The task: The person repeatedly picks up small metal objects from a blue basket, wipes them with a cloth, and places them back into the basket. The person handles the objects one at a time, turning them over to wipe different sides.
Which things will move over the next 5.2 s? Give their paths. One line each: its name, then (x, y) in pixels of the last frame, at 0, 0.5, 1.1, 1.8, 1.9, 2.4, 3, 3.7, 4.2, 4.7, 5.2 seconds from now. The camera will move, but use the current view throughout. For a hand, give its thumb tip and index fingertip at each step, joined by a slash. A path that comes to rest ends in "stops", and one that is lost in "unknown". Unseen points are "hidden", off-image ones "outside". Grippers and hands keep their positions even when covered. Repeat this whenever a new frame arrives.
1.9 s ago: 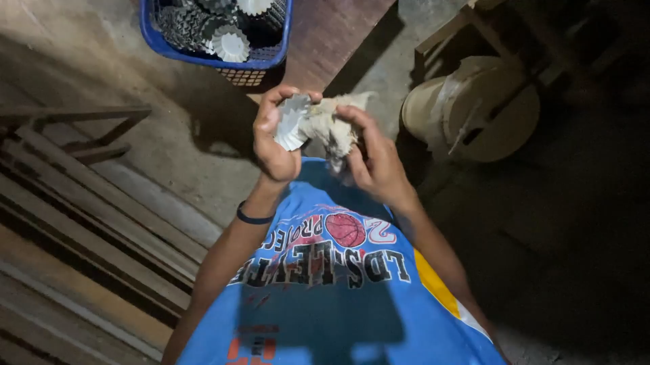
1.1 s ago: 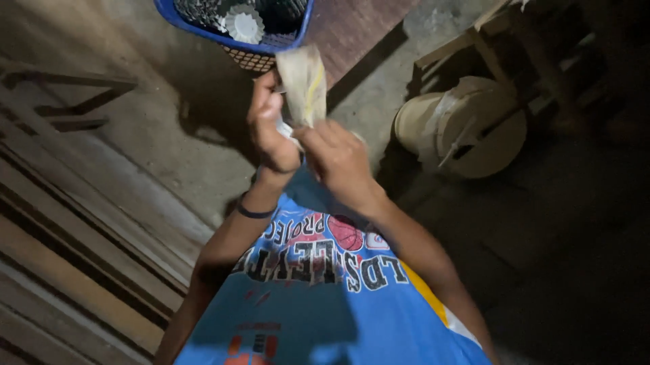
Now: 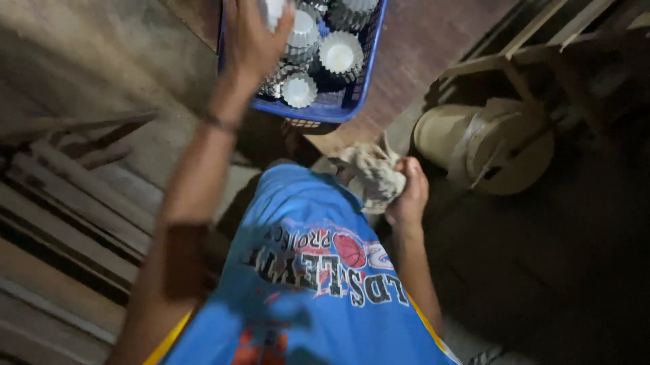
beige wiping cloth: (372, 172) (372, 182) (349, 152) (352, 180) (352, 182) (391, 190) (424, 197) (393, 215) (393, 250) (399, 214) (418, 189)
fluted metal tart mold: (321, 76) outside outside stops
fluted metal tart mold: (299, 90) (299, 90) (301, 73) (353, 151) (365, 159) (347, 176) (337, 187) (391, 213) (404, 226) (388, 188) (401, 190)
right hand: (413, 158)/(398, 167) (413, 181)/(397, 186) (382, 144)/(371, 151) (355, 155)/(347, 157) (358, 161)/(352, 168) (397, 223)/(398, 230) (412, 199)/(416, 195) (375, 231)/(380, 205) (403, 228)/(396, 208) (384, 224)/(379, 203) (403, 202)/(414, 179)

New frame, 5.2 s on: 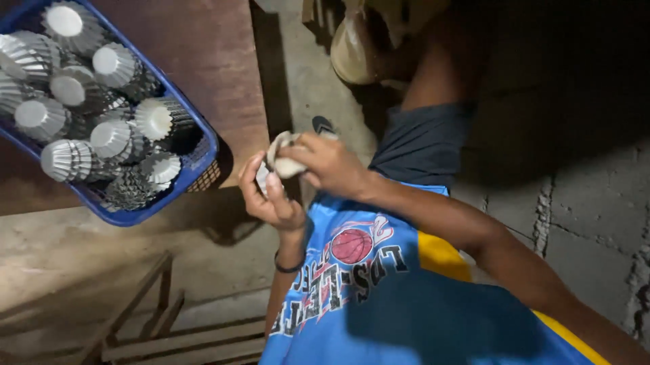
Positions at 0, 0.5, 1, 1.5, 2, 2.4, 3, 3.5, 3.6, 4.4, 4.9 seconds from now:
beige wiping cloth: (287, 157) (277, 149) (278, 151) (272, 159) (279, 157) (290, 147) (303, 108) (319, 98) (318, 95) (303, 122) (302, 118)
fluted metal tart mold: (266, 176) (263, 161) (259, 155) (258, 160) (257, 144) (269, 136) (64, 115) (66, 83) (71, 86) stops
fluted metal tart mold: (160, 169) (160, 169) (160, 169) (160, 169) (160, 169) (160, 169) (160, 169) (160, 169) (160, 169) (160, 169) (176, 166)
left hand: (268, 179)/(259, 158) (248, 153)/(261, 133) (242, 156)/(253, 133) (240, 159)/(251, 133) (249, 142)/(248, 123) (261, 127)/(260, 116) (78, 99)/(48, 107) (45, 81)/(19, 89) (49, 112)/(33, 121) (162, 165)/(163, 170) (185, 156)/(181, 164)
right hand: (287, 178)/(276, 154) (295, 195)/(271, 175) (283, 190)/(265, 175) (286, 191)/(263, 181) (282, 174)/(262, 162) (300, 146)/(289, 138) (322, 107)/(314, 104) (332, 99)/(317, 84) (332, 98)/(316, 84) (313, 118)/(297, 110) (313, 118)/(296, 107)

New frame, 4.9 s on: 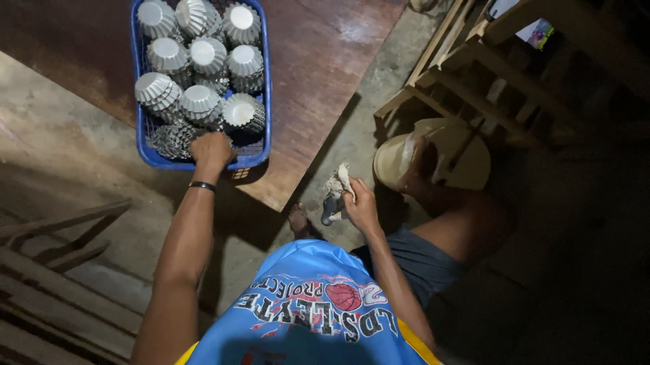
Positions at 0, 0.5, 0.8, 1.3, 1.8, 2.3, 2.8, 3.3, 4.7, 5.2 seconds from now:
beige wiping cloth: (339, 185) (321, 189) (311, 191) (336, 175) (346, 179) (300, 168) (303, 191) (307, 184) (312, 189) (349, 207)
fluted metal tart mold: (221, 150) (284, 181) (322, 178) (302, 146) (291, 164) (229, 176) (248, 196) (275, 202) (233, 127) hidden
left hand: (231, 147)/(223, 149) (269, 192)/(268, 200) (303, 181)/(301, 162) (350, 134)/(350, 111) (346, 144)/(352, 118) (289, 144)/(304, 123) (283, 156)/(298, 139) (276, 167)/(301, 153) (241, 109)/(241, 113) unknown
right hand: (347, 191)/(340, 174) (330, 191)/(323, 173) (310, 196)/(313, 180) (330, 196)/(326, 161) (342, 181)/(341, 160) (306, 211)/(302, 180) (314, 209)/(292, 172) (308, 195)/(303, 172) (327, 199)/(319, 189) (355, 214)/(347, 204)

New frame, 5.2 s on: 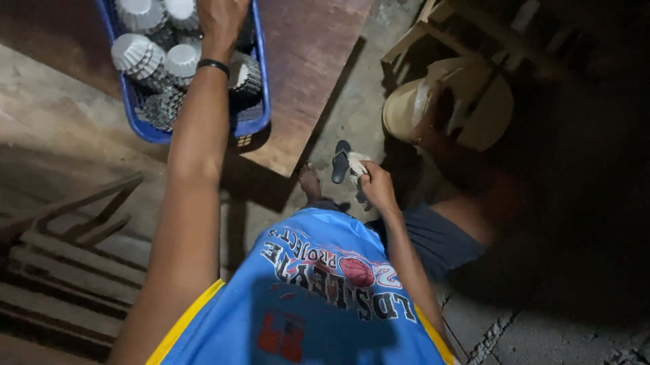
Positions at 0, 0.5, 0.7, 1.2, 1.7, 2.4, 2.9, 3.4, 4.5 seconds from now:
beige wiping cloth: (357, 165) (349, 157) (341, 153) (336, 158) (322, 130) (317, 166) (317, 165) (330, 151) (327, 135)
fluted metal tart mold: (193, 115) (193, 115) (193, 115) (197, 119) (288, 157) (277, 140) (303, 143) (299, 136) (305, 143)
right hand: (364, 173)/(356, 162) (363, 168)/(352, 154) (355, 166)/(345, 153) (349, 167)/(339, 153) (331, 156)/(326, 139) (323, 186)/(318, 138) (318, 178)/(299, 131) (333, 157)/(322, 137) (323, 149)/(309, 135)

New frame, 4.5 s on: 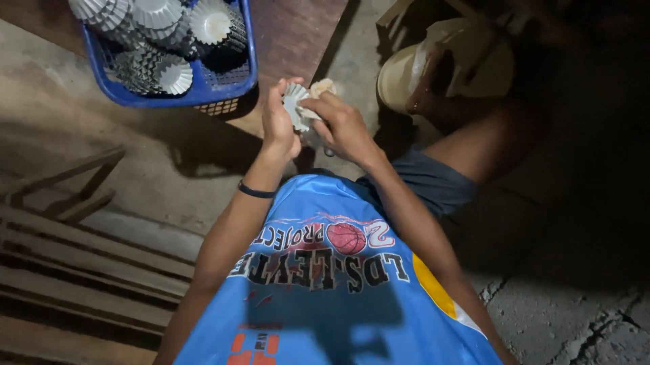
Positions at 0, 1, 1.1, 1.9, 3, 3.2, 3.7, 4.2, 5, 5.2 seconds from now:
beige wiping cloth: (319, 97) (315, 91) (312, 90) (366, 89) (319, 152) (313, 136) (333, 109) (314, 125) (330, 149) (328, 151)
fluted metal tart mold: (296, 106) (307, 121) (307, 125) (301, 118) (310, 104) (305, 97) (290, 101) (305, 115) (321, 127) (325, 129)
left hand: (282, 81)/(299, 78) (298, 92)/(305, 84) (298, 95)/(304, 85) (290, 94)/(303, 89) (313, 106)/(329, 88) (311, 102)/(325, 86) (289, 98)/(302, 82) (300, 102)/(310, 98) (320, 122)/(329, 109) (319, 121)/(329, 111)
right hand: (315, 113)/(299, 98) (311, 113)/(319, 84) (308, 113)/(318, 83) (353, 93)/(357, 90) (326, 142)/(316, 139) (320, 140)/(304, 122) (339, 130)/(333, 113) (326, 144)/(312, 122) (327, 149)/(322, 152) (333, 166)/(325, 157)

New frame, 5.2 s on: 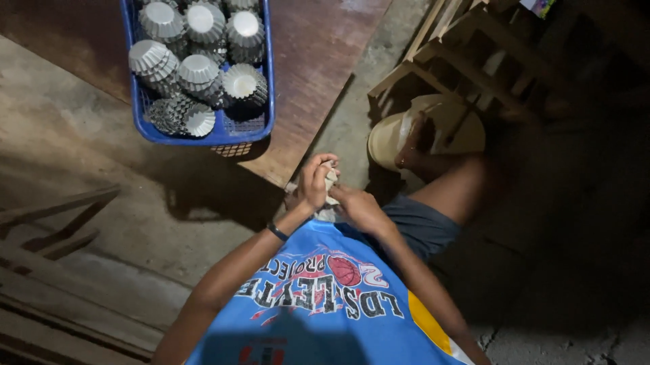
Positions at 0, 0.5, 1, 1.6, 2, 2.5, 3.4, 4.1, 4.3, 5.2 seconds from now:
beige wiping cloth: (329, 193) (332, 188) (321, 185) (358, 155) (378, 155) (362, 142) (313, 166) (312, 155) (334, 124) (316, 153)
fluted metal tart mold: (329, 172) (329, 171) (313, 163) (250, 18) (249, 30) (249, 30) hidden hidden hidden hidden
fluted metal tart mold: (199, 121) (199, 121) (199, 121) (199, 121) (199, 121) (200, 122) (289, 155) (296, 158) (286, 158) (301, 175)
left hand: (325, 164)/(334, 157) (327, 157)/(333, 154) (305, 146)/(319, 146) (269, 18)/outside (215, 33)/(200, 17) (183, 112)/(176, 111) (277, 143)/(283, 120) (288, 137)/(293, 138) (275, 138)/(286, 142) (295, 141)/(301, 144)
right hand: (334, 206)/(327, 198) (339, 204)/(332, 191) (333, 193)/(318, 175) (371, 163)/(366, 142) (385, 154)/(383, 140) (373, 144)/(371, 128) (300, 157)/(299, 153) (314, 171)/(305, 153) (335, 154)/(332, 144) (315, 171)/(304, 152)

